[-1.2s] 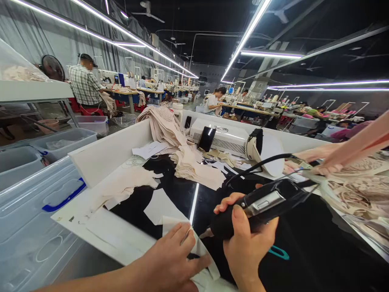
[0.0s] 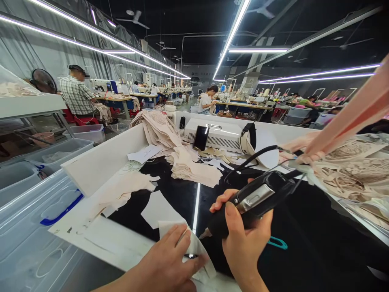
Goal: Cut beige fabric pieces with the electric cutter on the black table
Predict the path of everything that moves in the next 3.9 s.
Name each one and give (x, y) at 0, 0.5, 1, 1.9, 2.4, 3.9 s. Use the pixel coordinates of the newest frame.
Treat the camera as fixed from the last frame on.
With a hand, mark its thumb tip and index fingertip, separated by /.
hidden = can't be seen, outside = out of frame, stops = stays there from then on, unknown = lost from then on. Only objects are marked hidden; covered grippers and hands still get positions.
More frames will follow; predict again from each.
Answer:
black electric cutter: (250, 203) (248, 206) (253, 213) (255, 214) (259, 215) (242, 203)
left hand: (196, 287)/(207, 254) (196, 290)/(208, 256) (191, 245)/(198, 231) (183, 249)/(193, 244) (194, 276)/(197, 250) (192, 278)/(198, 250)
right hand: (224, 199)/(239, 198) (224, 200)/(243, 186) (223, 206)/(248, 190) (223, 209)/(250, 191) (224, 209)/(252, 191) (216, 200)/(240, 183)

